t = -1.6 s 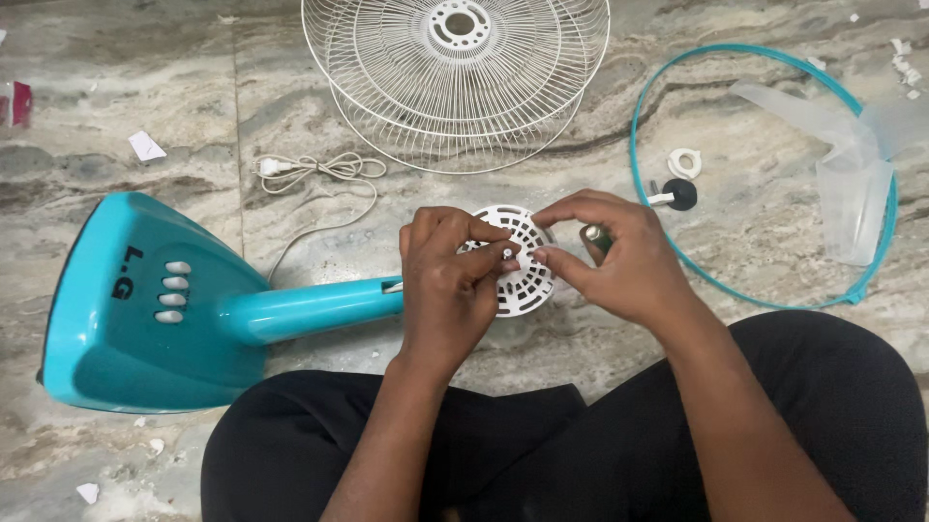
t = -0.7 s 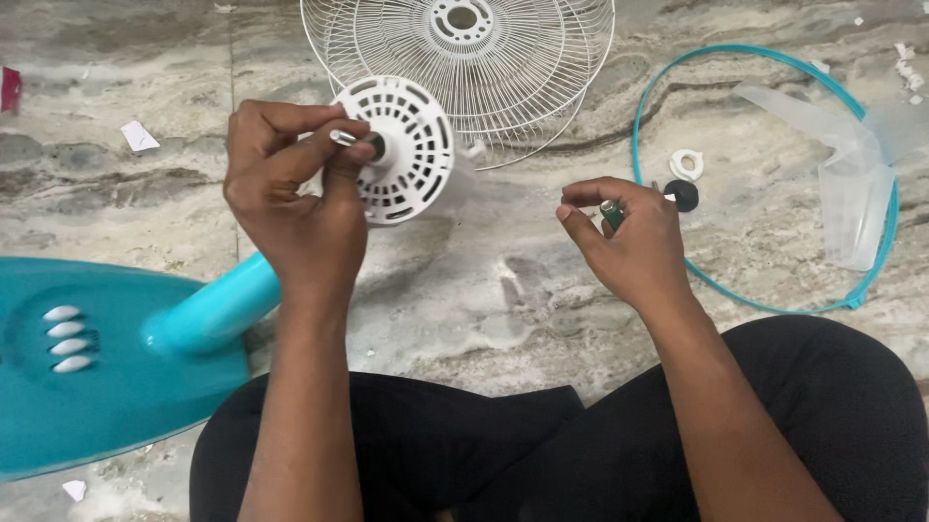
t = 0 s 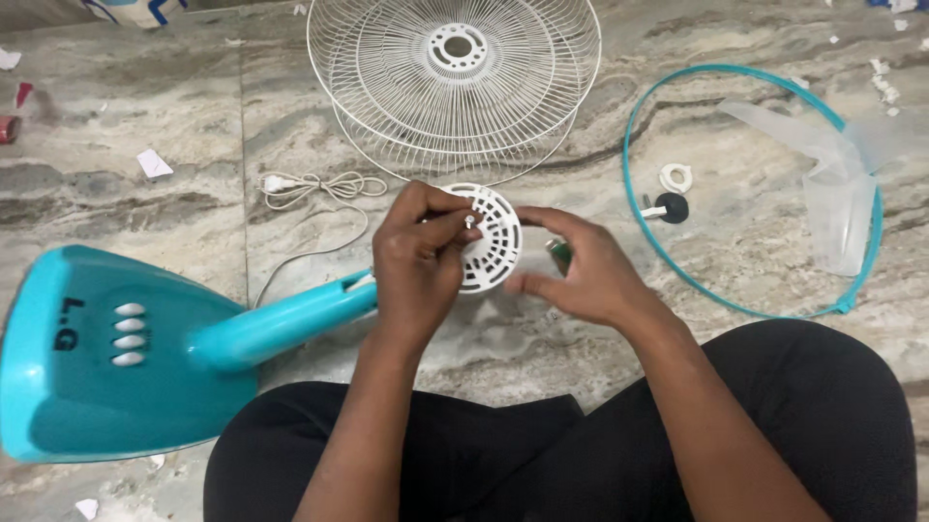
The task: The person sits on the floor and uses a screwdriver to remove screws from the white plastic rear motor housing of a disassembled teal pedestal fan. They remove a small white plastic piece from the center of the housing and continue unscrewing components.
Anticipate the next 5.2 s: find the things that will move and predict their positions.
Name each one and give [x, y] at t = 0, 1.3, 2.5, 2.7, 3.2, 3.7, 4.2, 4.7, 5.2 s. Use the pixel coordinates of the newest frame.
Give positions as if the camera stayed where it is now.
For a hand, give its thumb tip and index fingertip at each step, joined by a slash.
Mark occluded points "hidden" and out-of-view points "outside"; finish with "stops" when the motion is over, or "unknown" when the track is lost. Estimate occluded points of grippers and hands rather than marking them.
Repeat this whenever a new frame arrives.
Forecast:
teal fan body: [212, 348] [251, 328] [246, 316] [241, 305] [240, 303] [242, 294] [241, 293] [244, 306] [245, 317]
white perforated motor cover: [470, 238] [502, 262] [506, 280] [504, 280] [502, 282] [501, 278] [501, 281] [499, 275] [503, 273]
green-handled screwdriver: [559, 254] [604, 212] [576, 210] [561, 214] [540, 234] [550, 242] [556, 234] [562, 263] [560, 275]
left hand: [465, 231]/[476, 212] [501, 256]/[516, 245] [518, 289]/[525, 274] [515, 288]/[519, 275] [508, 292]/[518, 275] [502, 291]/[513, 269] [504, 291]/[513, 271] [500, 283]/[513, 261] [539, 312]/[526, 267]
right hand: [507, 289]/[514, 214] [588, 220]/[603, 211] [531, 228]/[523, 221] [513, 238]/[510, 227] [508, 251]/[498, 239] [522, 258]/[506, 241] [516, 247]/[513, 233] [523, 303]/[505, 272] [529, 282]/[509, 270]

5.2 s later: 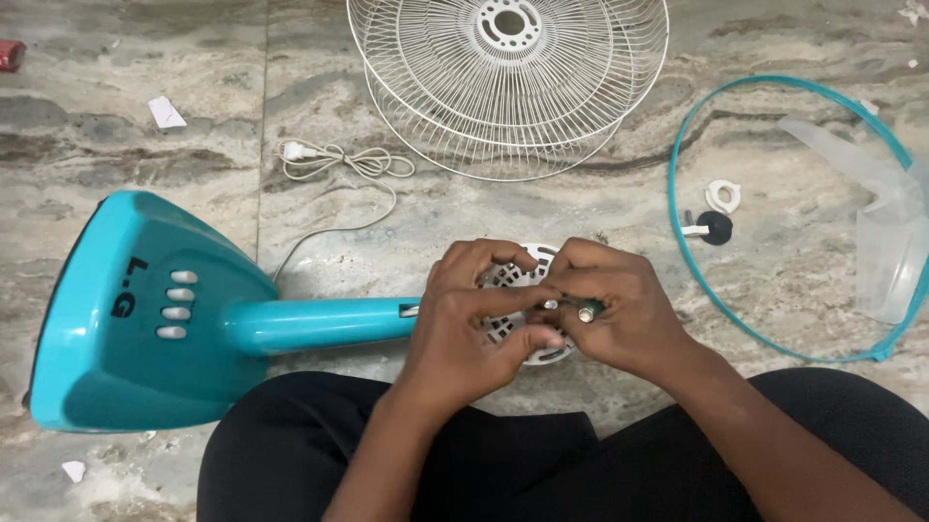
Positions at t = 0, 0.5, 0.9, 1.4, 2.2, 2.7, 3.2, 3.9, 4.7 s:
white perforated motor cover: [528, 302] [529, 301] [540, 305] [539, 313] [541, 302] [544, 305] [546, 303] [547, 298] [548, 288]
green-handled screwdriver: [589, 310] [591, 316] [609, 329] [619, 332] [635, 332] [633, 333] [634, 329] [628, 335] [637, 320]
left hand: [565, 351]/[555, 300] [571, 396]/[557, 300] [548, 405]/[522, 232] [518, 348]/[521, 246] [509, 326]/[507, 252] [507, 324]/[501, 260] [509, 325]/[503, 259] [506, 337]/[494, 265] [503, 350]/[496, 222]
right hand: [554, 312]/[535, 298] [532, 328]/[530, 306] [541, 328]/[541, 306] [548, 324]/[549, 304] [561, 320]/[561, 302] [563, 323]/[561, 305] [566, 321]/[561, 303] [555, 321]/[556, 303] [567, 316]/[562, 292]

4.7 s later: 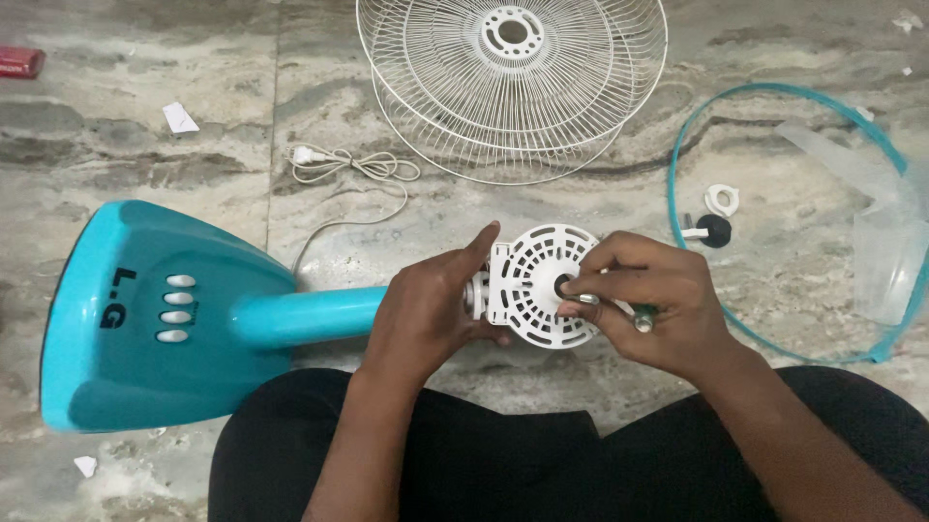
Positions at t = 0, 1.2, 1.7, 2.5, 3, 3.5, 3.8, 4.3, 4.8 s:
teal fan body: [253, 320] [244, 329] [241, 336] [244, 342] [240, 336] [237, 337] [239, 337] stops
white perforated motor cover: [553, 286] [543, 286] [544, 277] [540, 282] [535, 281] [531, 277] [531, 274] [537, 277] [541, 281]
green-handled screwdriver: [642, 316] [596, 289] [601, 275] [597, 281] [588, 284] [584, 283] [586, 279] [583, 277] [619, 303]
left hand: [508, 348]/[500, 220] [474, 330]/[476, 186] [483, 325]/[465, 178] [491, 322]/[461, 180] [480, 322]/[441, 169] [484, 327]/[441, 165] [492, 319]/[422, 156] [485, 324]/[449, 156] [486, 324]/[453, 158]
right hand: [572, 313]/[566, 289] [569, 354]/[566, 219] [561, 341]/[567, 216] [571, 351]/[559, 215] [564, 350]/[562, 209] [566, 345]/[552, 210] [570, 342]/[551, 207] [567, 344]/[554, 213] [559, 301]/[561, 285]

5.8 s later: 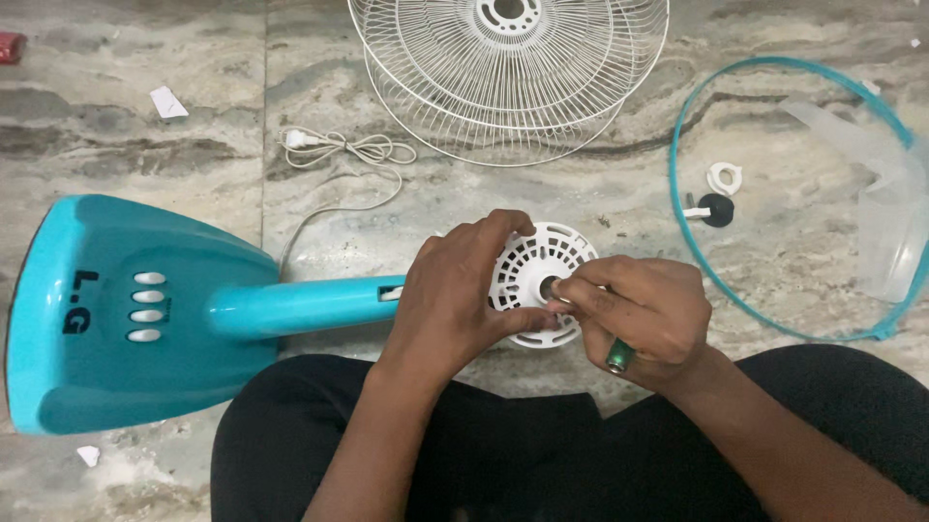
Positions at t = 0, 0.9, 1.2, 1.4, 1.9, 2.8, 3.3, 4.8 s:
green-handled screwdriver: [620, 355] [624, 339] [626, 347] [621, 345] [625, 344] [626, 340] [626, 339] [624, 233]
left hand: [559, 329]/[528, 235] [538, 350]/[537, 213] [544, 354]/[536, 213] [578, 354]/[534, 210] [557, 299]/[548, 278] [547, 291]/[552, 266] [569, 297]/[547, 278] [561, 291]/[548, 276]
right hand: [570, 297]/[561, 285] [569, 283]/[565, 274] [560, 286]/[564, 274] [563, 287]/[563, 272] [562, 282]/[563, 270] [577, 277]/[560, 267] [579, 280]/[563, 267] [556, 265]/[564, 239]

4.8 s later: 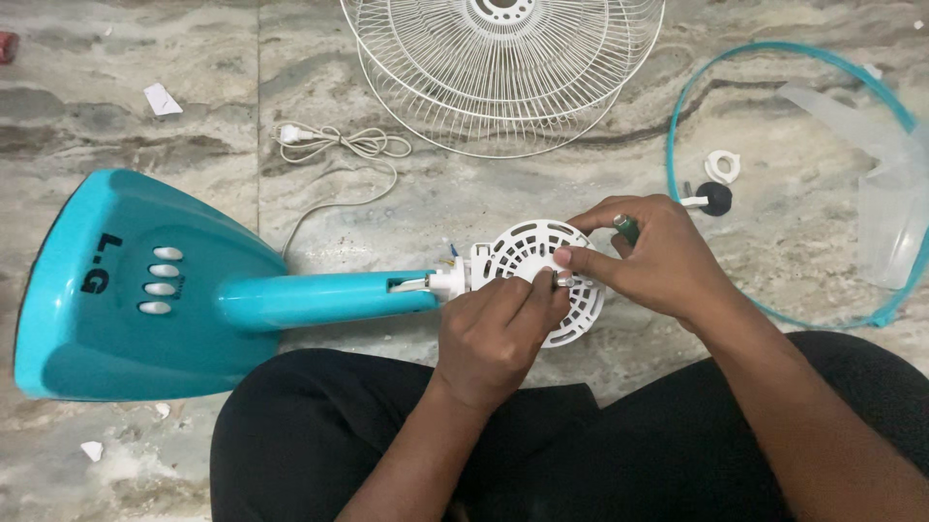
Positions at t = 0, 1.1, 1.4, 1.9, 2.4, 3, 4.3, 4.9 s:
green-handled screwdriver: [627, 229] [672, 207] [652, 221] [628, 237] [578, 269] [572, 267] [585, 253] [583, 235]
right hand: [559, 261]/[566, 235] [601, 202]/[591, 178] [582, 217]/[567, 210] [566, 229]/[555, 217] [580, 262]/[552, 249] [573, 251]/[546, 243] [569, 255]/[546, 242] [551, 253]/[544, 242]

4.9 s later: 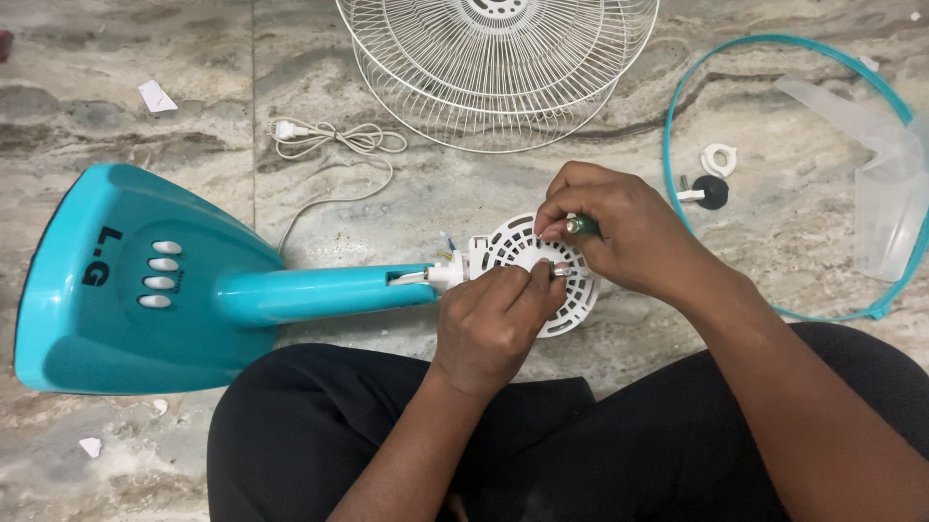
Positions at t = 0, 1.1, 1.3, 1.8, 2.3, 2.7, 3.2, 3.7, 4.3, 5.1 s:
green-handled screwdriver: [579, 225] [570, 252] [577, 244] stops
right hand: [548, 244]/[542, 232] [562, 256]/[544, 241] [576, 248]/[549, 236] [568, 257]/[554, 241] [552, 258]/[558, 240] [573, 259]/[555, 243] [564, 261]/[556, 244] [579, 261]/[554, 247] [574, 262]/[552, 249] [571, 258]/[553, 246]

